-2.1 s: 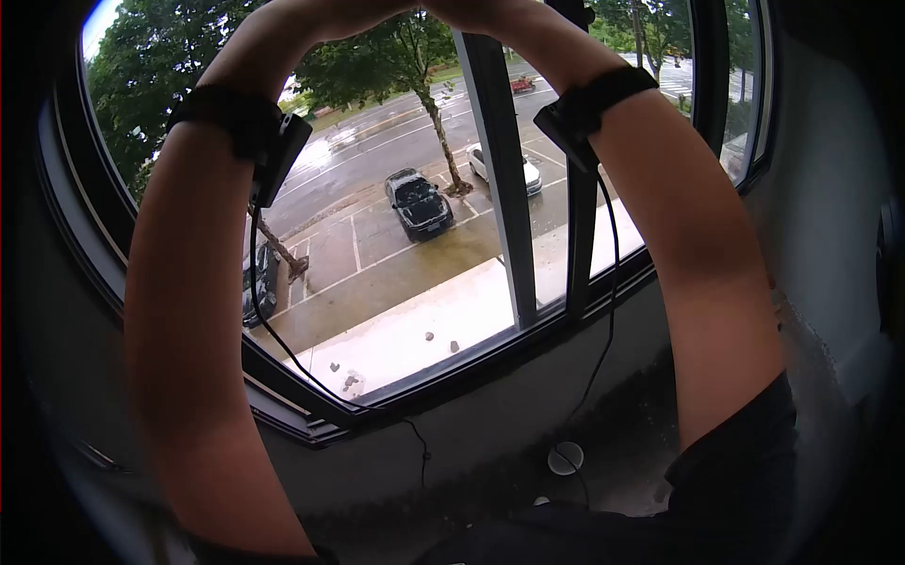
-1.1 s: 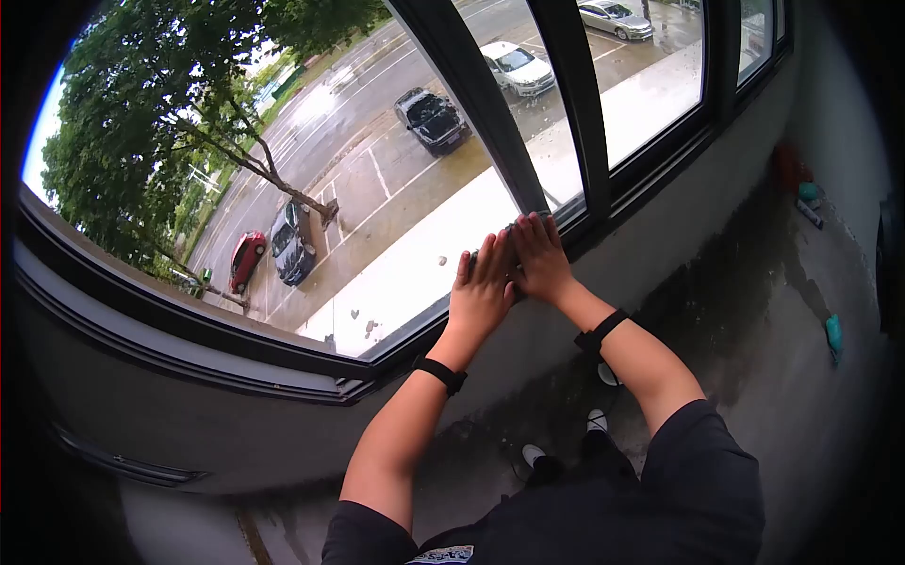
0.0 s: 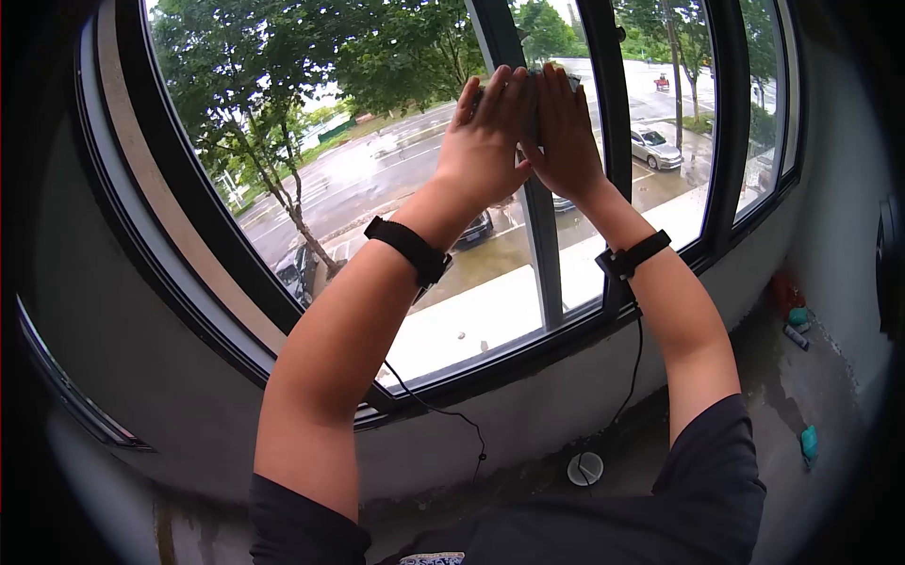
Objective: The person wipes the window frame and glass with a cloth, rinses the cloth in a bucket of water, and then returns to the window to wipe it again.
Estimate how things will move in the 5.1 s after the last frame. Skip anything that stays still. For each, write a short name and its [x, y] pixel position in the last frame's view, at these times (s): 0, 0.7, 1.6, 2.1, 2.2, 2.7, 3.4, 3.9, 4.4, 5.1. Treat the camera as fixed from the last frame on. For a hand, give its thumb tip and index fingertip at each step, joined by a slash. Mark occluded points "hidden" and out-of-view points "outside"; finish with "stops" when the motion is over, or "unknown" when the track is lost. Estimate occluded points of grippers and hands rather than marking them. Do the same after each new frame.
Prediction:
blue-gray cleaning cloth: [530, 96] [259, 15] [228, 98] [344, 250] [367, 284] [398, 344] [271, 120] [225, 11] outside [537, 42]
left hand: [528, 156]/[528, 83] [270, 24]/outside [235, 121]/[203, 74] [357, 302]/[322, 248] [377, 329]/[349, 284] [387, 375]/[381, 345] [322, 180]/[257, 118] [263, 38]/outside outside [526, 90]/[530, 32]
right hand: [523, 133]/[540, 75] [267, 11]/outside [233, 98]/[219, 40] [351, 280]/[336, 231] [373, 310]/[360, 268] [403, 363]/[400, 328] [290, 154]/[249, 99] [230, 28]/outside outside [527, 76]/[547, 23]

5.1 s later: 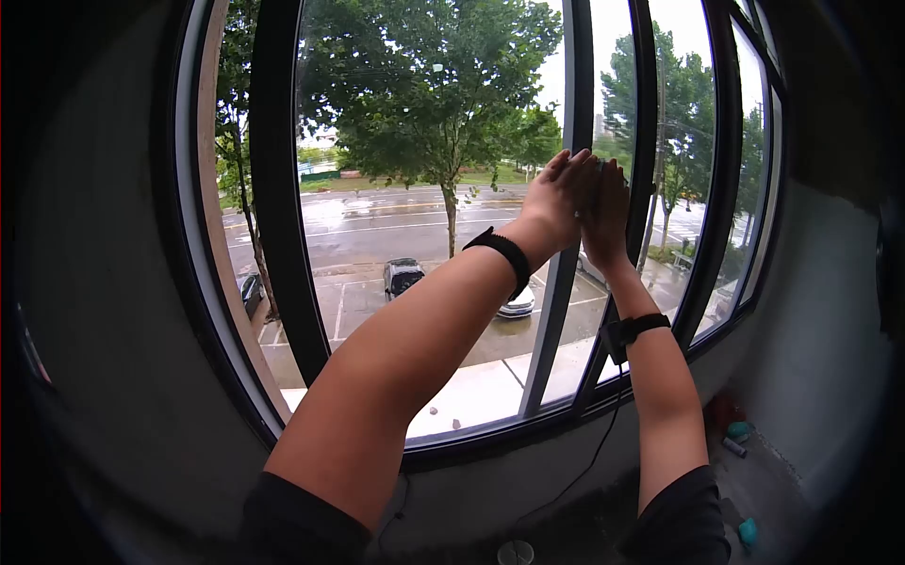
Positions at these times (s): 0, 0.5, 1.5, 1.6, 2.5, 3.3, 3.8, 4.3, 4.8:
blue-gray cleaning cloth: [595, 178] [528, 341] [433, 101] [460, 91] [570, 290] [374, 442] [409, 540] outside [547, 553]
left hand: [577, 214]/[594, 169] [498, 361]/[526, 335] [435, 153]/[422, 78] [455, 135]/[449, 66] [540, 328]/[573, 283] [399, 485]/[363, 430] [387, 540]/[400, 528] outside outside
right hand: [578, 201]/[605, 164] [490, 351]/[536, 331] [412, 132]/[418, 65] [440, 117]/[450, 53] [545, 308]/[581, 277] [384, 452]/[362, 422] [426, 541]/[419, 523] outside/[544, 562] [557, 551]/[557, 547]

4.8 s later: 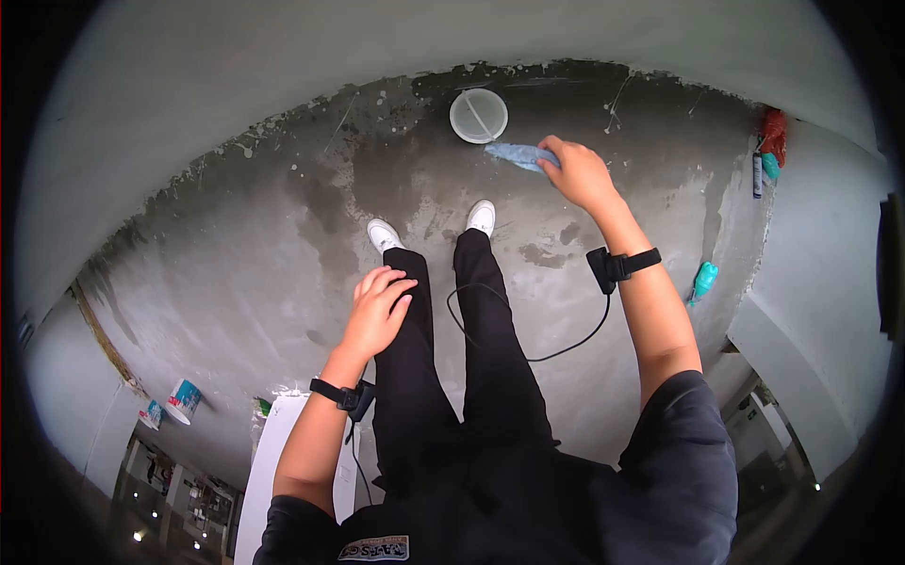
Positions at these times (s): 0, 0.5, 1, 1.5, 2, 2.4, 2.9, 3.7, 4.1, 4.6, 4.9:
blue-gray cleaning cloth: [523, 155] [484, 115] [479, 120] [476, 117] [475, 114] [474, 116] [472, 117] [482, 113] [491, 114] [503, 116] [507, 112]
left hand: [407, 299]/[412, 285] [419, 265]/[423, 257] [426, 245]/[430, 236] [435, 243]/[437, 241] [433, 242]/[435, 241] [438, 240]/[441, 238] [471, 136]/[462, 127] [472, 106]/[488, 110] [477, 102]/[490, 106] [501, 97]/[511, 104] [509, 103]/[513, 118]
right hand: [543, 162]/[546, 151] [498, 120]/[494, 113] [482, 126]/[480, 121] [478, 122]/[478, 114] [486, 128]/[478, 120] [485, 128]/[480, 122] [504, 139]/[490, 125] [470, 134]/[480, 110] [489, 106]/[486, 93] [497, 101]/[501, 95] [493, 99]/[505, 103]

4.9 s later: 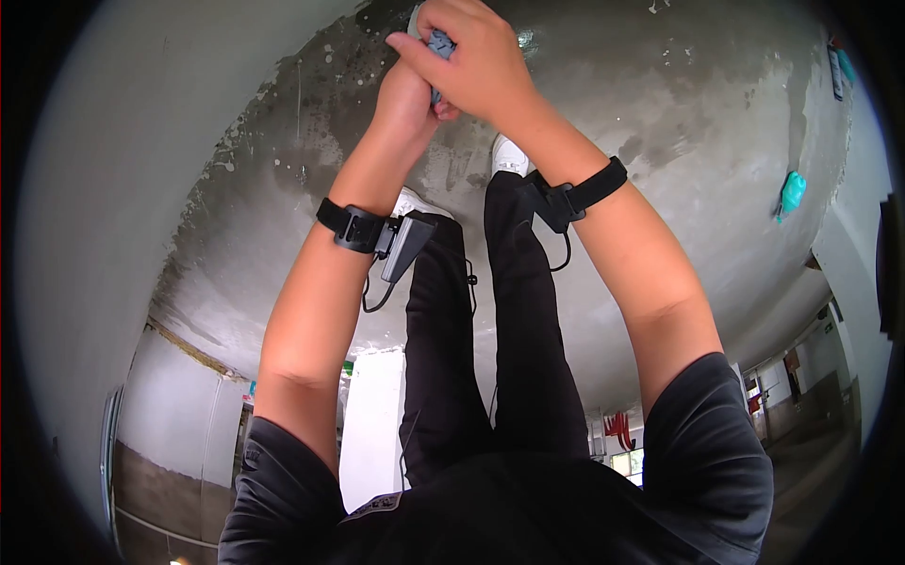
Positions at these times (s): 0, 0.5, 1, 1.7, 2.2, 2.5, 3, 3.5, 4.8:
blue-gray cleaning cloth: [440, 54] [428, 58] [417, 63] [482, 151] [476, 160] [249, 294] [153, 524] hidden hidden
left hand: [440, 33]/[457, 57] [437, 53]/[439, 70] [419, 46]/[433, 75] [450, 90]/[501, 141] [413, 72]/[485, 108] [192, 285]/[260, 282] [156, 536]/[145, 513] unknown
right hand: [390, 48]/[428, 39] [378, 44]/[408, 54] [372, 83]/[396, 66] [419, 171]/[465, 135] [401, 133]/[447, 122] [611, 370]/[613, 329] outside unknown

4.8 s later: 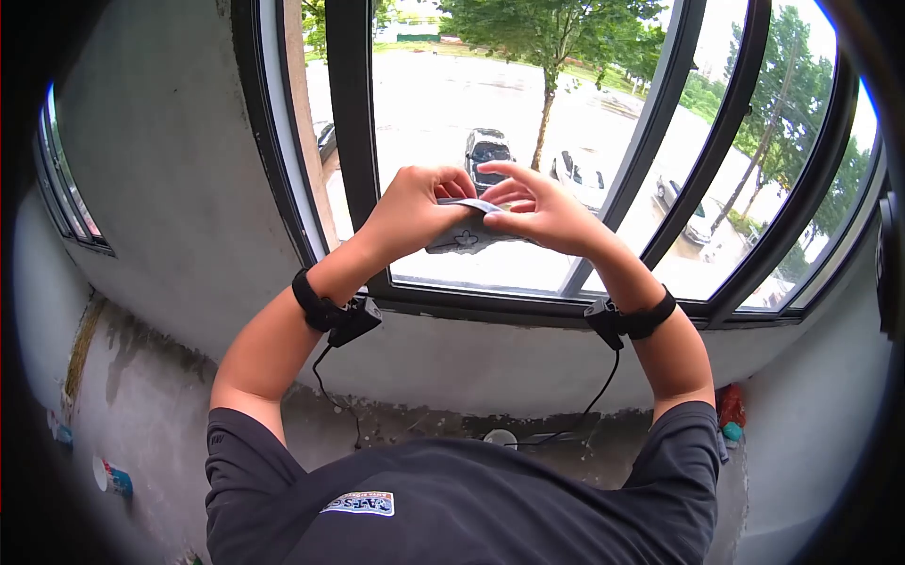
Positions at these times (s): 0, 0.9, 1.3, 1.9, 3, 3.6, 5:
blue-gray cleaning cloth: [471, 226] [439, 163] [447, 137] [426, 107] outside outside outside
left hand: [470, 210]/[469, 201] [442, 148]/[435, 118] [412, 126]/[412, 119] [416, 144]/[434, 115] [440, 9]/outside outside outside
right hand: [487, 221]/[480, 173] [448, 176]/[457, 107] [470, 131]/[458, 104] [461, 116]/[449, 105] [433, 1]/outside outside unknown

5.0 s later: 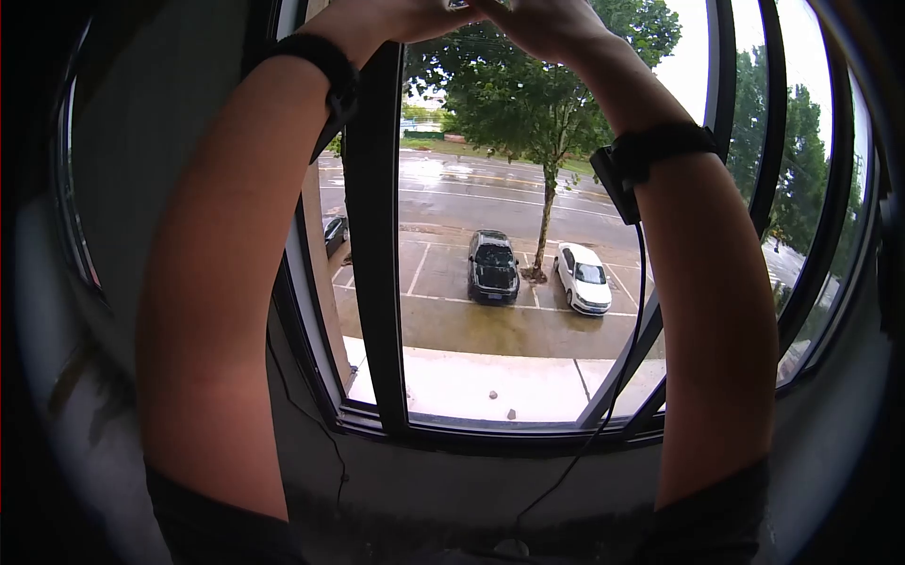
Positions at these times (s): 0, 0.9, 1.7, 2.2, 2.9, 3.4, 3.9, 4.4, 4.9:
blue-gray cleaning cloth: [474, 3] [468, 48] [457, 136] [461, 199] [459, 288] [454, 327] [450, 354] [442, 378] [443, 395]
left hand: [503, 8]/outside [474, 106]/[476, 13] [458, 209]/[458, 122] [451, 274]/[453, 208] [443, 347]/[452, 295] [438, 377]/[444, 333] [435, 399]/[440, 361] [441, 420]/[435, 384] [467, 430]/[438, 398]

